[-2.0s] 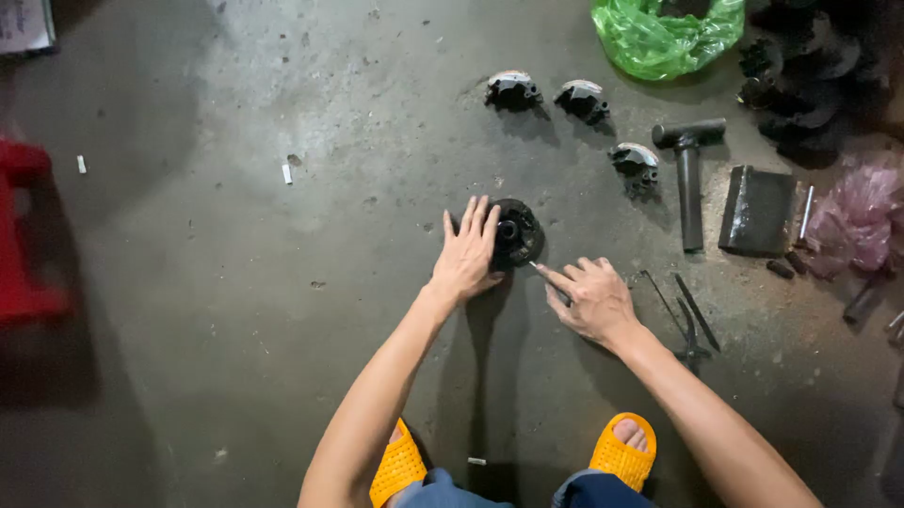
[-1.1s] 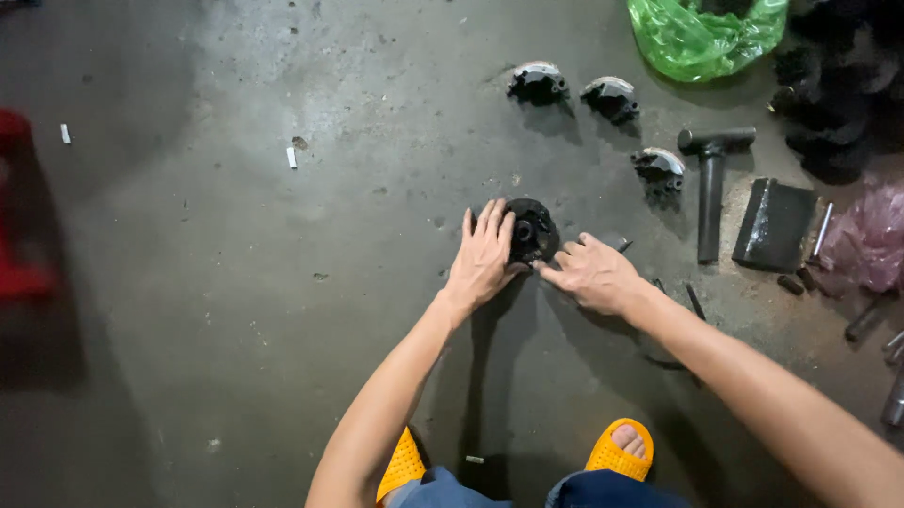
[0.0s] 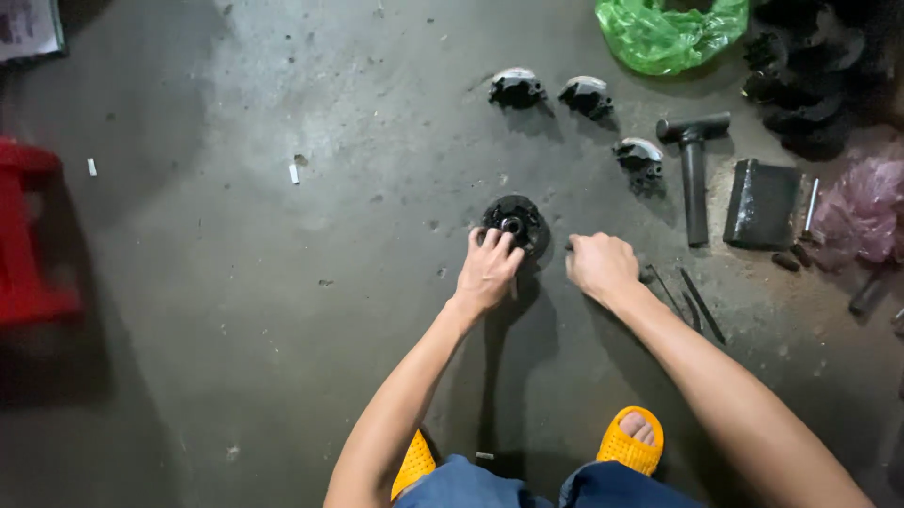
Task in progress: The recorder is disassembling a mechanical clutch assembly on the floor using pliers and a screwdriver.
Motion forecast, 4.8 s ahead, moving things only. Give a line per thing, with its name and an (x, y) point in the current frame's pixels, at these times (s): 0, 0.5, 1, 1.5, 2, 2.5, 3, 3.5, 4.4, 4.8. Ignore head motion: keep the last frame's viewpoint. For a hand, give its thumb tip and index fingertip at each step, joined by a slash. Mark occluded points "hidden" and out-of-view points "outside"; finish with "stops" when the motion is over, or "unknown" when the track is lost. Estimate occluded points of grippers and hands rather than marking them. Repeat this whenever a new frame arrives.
black round clutch hub plate: (511, 226) (511, 226) (511, 226) (525, 228) stops
ring of worn clutch shoes: (514, 227) (514, 227) (514, 227) (526, 229) stops
black-handled screwdriver: (607, 262) (600, 255) (599, 270) (597, 288) (562, 272) (552, 271) (583, 252) (583, 243) (587, 271) (583, 267)
left hand: (512, 265)/(514, 250) (503, 270)/(509, 260) (618, 258)/(618, 206) (544, 258)/(501, 195) (511, 267)/(502, 199) (514, 268)/(509, 200) (526, 270)/(510, 218) (525, 268)/(510, 221) (519, 266)/(519, 222) (521, 266)/(517, 236)
right hand: (574, 256)/(575, 251) (571, 247)/(576, 237) (565, 233)/(572, 220) (577, 290)/(589, 277) (558, 281)/(556, 264) (546, 280)/(544, 262) (564, 275)/(540, 263) (563, 271)/(541, 260) (562, 282)/(551, 259) (549, 279)/(542, 261)

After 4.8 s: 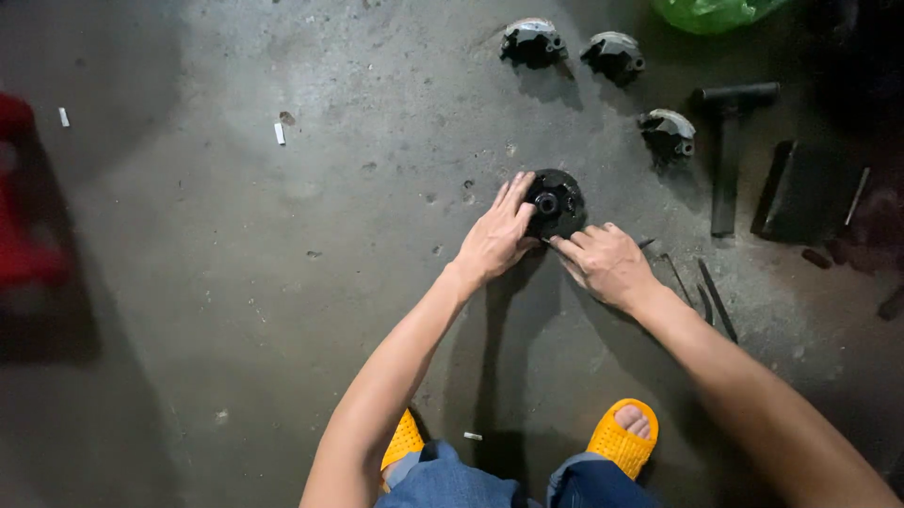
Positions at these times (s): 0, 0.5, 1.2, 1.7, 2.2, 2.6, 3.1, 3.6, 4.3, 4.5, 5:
black round clutch hub plate: (549, 205) (549, 205) (549, 205) (549, 205) (549, 205) (540, 206) (534, 202) (527, 197) stops
ring of worn clutch shoes: (552, 206) (552, 206) (552, 206) (552, 206) (552, 206) (542, 208) (535, 204) (530, 198) stops
black-handled screwdriver: (600, 250) (608, 233) (578, 250) (626, 241) (621, 240) (604, 244) (580, 245) (586, 248) (599, 226) (598, 217) (565, 238)
left hand: (532, 244)/(531, 212) (538, 244)/(525, 218) (535, 239)/(530, 219) (532, 245)/(536, 235) (467, 202)/(470, 178) (517, 254)/(527, 171) (527, 242)/(523, 159) (530, 240)/(523, 199) (525, 242)/(525, 202) (527, 239)/(528, 202) (527, 235)/(527, 199)
right hand: (562, 260)/(556, 240) (576, 254)/(556, 240) (561, 250)/(562, 243) (605, 234)/(603, 228) (606, 234)/(606, 229) (591, 249)/(597, 238) (570, 245)/(569, 229) (556, 251)/(552, 231) (577, 246)/(554, 235) (565, 244)/(552, 231) (547, 236)/(545, 239)

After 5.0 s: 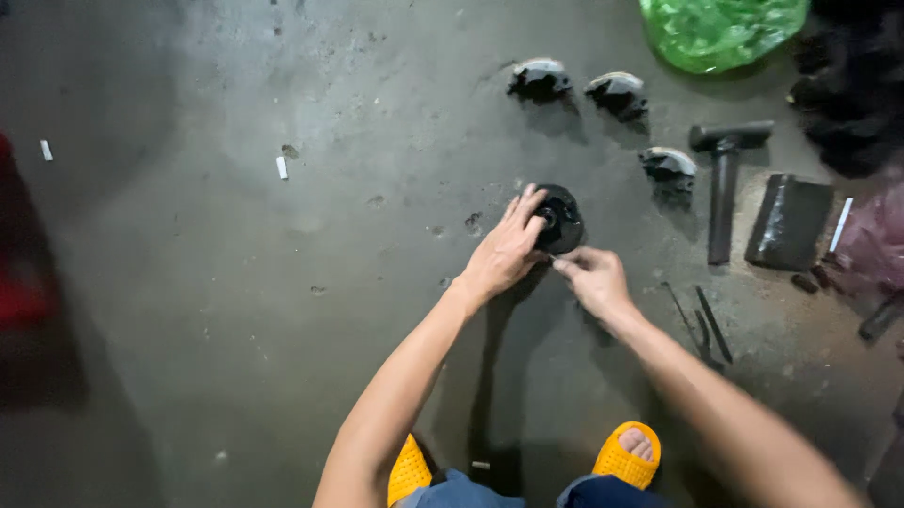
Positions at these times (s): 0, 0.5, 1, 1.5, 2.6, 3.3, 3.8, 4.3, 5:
black-handled screwdriver: (576, 262) (611, 252) stops
metal hammer: (723, 179) (723, 179) (711, 157) (692, 279) (566, 317) (540, 330) (540, 330) (540, 330) (529, 342)
left hand: (540, 262)/(541, 227) (532, 263)/(535, 250) (434, 216)/(434, 204) (535, 263)/(518, 179) (537, 265)/(530, 189) (479, 253)/(472, 227) (458, 209)/(454, 203) (414, 207)/(416, 196) (510, 277)/(487, 196)
right hand: (559, 262)/(556, 264) (598, 253)/(616, 228) (691, 202)/(732, 176) (656, 297)/(669, 282) (580, 351)/(586, 315) (557, 191)/(564, 183) (517, 259)/(519, 248) (449, 207)/(442, 198) (547, 373)/(544, 343)

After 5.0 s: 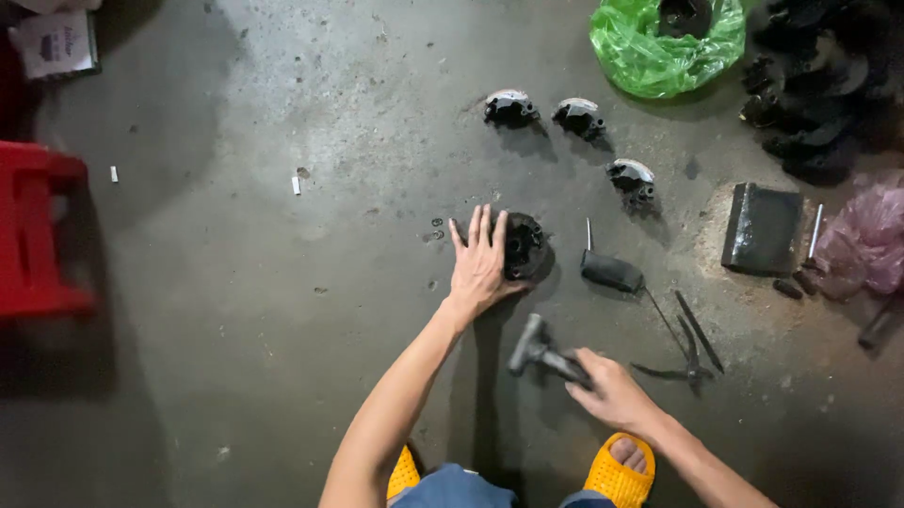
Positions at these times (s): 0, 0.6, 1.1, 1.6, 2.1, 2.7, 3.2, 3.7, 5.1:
black round clutch hub plate: (516, 244) (516, 244) (516, 244) (516, 244) (516, 244) (529, 262) (528, 258) (524, 255) (514, 261)
ring of worn clutch shoes: (518, 246) (525, 250) (538, 248) (400, 218) (373, 228) stops
metal hammer: (555, 360) (552, 263) (551, 268) (667, 289) (709, 213) (700, 221) stops
left hand: (528, 290)/(500, 214) (540, 286)/(514, 212) (550, 286)/(519, 210) (425, 246)/(368, 196) (524, 270)/(511, 221) (516, 280)/(525, 254) (524, 278)/(528, 256) (520, 276)/(524, 250) (513, 286)/(520, 259)
right hand: (570, 387)/(568, 358) (555, 295)/(563, 260) (554, 299)/(560, 264) (653, 316)/(668, 281) (695, 238)/(727, 207) (538, 300)/(539, 289) (544, 298)/(541, 280) (538, 284)/(543, 276) (507, 119)/(497, 80)

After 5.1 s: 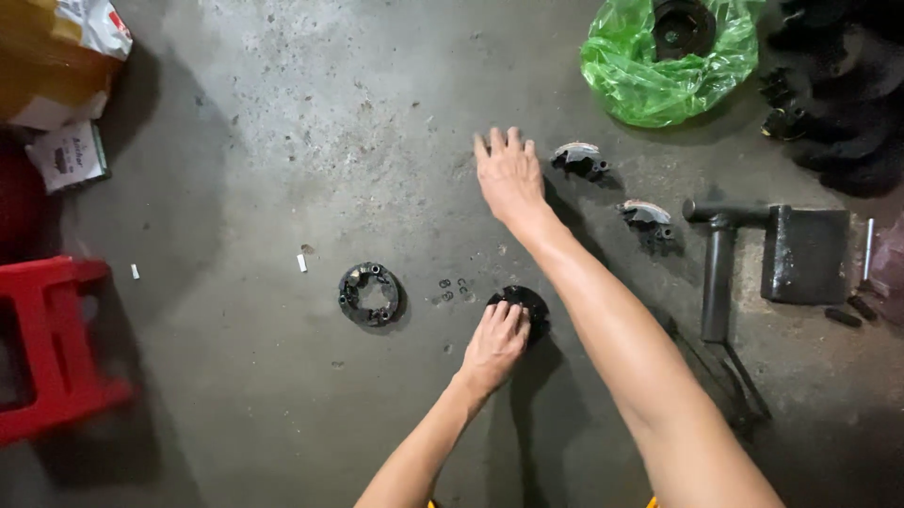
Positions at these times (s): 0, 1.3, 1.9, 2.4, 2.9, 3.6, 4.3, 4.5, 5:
black round clutch hub plate: (520, 310) (515, 314) (513, 311) (507, 311) (509, 319) (509, 324) (507, 329) stops
curved clutch shoe: hidden (504, 164) (504, 164) (483, 167) (566, 280) (543, 348) (542, 348) (547, 366) (547, 366)
curved clutch shoe: hidden hidden hidden hidden (504, 169) (504, 169) (504, 169) (504, 169) (542, 268)
left hand: (520, 340)/(524, 310) (509, 328)/(503, 309) (513, 325)/(510, 312) (508, 335)/(509, 318) (508, 340)/(514, 319) (504, 335)/(506, 315) (503, 344)/(505, 325) (503, 346)/(505, 330) (511, 359)/(510, 346)
right hand: (497, 170)/(483, 133) (544, 364)/(545, 329) (544, 314)/(561, 280) (508, 187)/(502, 159) (560, 296)/(572, 277) (545, 364)/(539, 327) (541, 359)/(544, 325) (535, 272)/(538, 242) (526, 231)/(529, 218)

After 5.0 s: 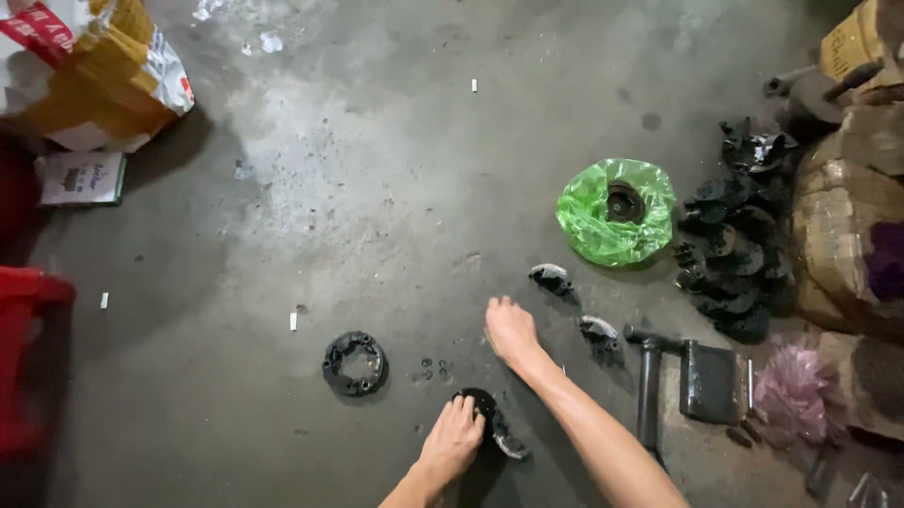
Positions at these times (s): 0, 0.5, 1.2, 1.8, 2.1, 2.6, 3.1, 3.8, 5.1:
black round clutch hub plate: (476, 409) (477, 434) (471, 412) (479, 402) (477, 401) (476, 405) (481, 418) (475, 398) (485, 401)
black-handled screwdriver: (587, 413) (587, 413) (587, 413) (587, 413) (587, 413) (587, 413) (578, 392) (585, 403) (585, 403)
curved clutch shoe: hidden (442, 473) (435, 467) (438, 373) (446, 366) (436, 386) (435, 391) hidden (465, 392)
curved clutch shoe: (510, 444) (516, 465) (507, 440) hidden hidden hidden hidden hidden (485, 427)
curved clutch shoe: (515, 347) (537, 433) (561, 417) (541, 412) (509, 416) (502, 415) (486, 398) (494, 392) (504, 385)
left hand: (473, 435)/(473, 422) (515, 433)/(501, 410) (467, 404)/(453, 392) (469, 425)/(476, 406) (471, 416)/(473, 401) (473, 422)/(471, 412) (473, 427)/(474, 415) (484, 412)/(459, 376) (437, 428)/(425, 395)
right hand: (496, 319)/(499, 308) (542, 419)/(541, 418) (555, 430)/(558, 399) (537, 426)/(542, 394) (509, 428)/(504, 395) (498, 427)/(505, 393) (565, 380)/(574, 354) (536, 408)/(547, 377) (541, 395)/(536, 376)

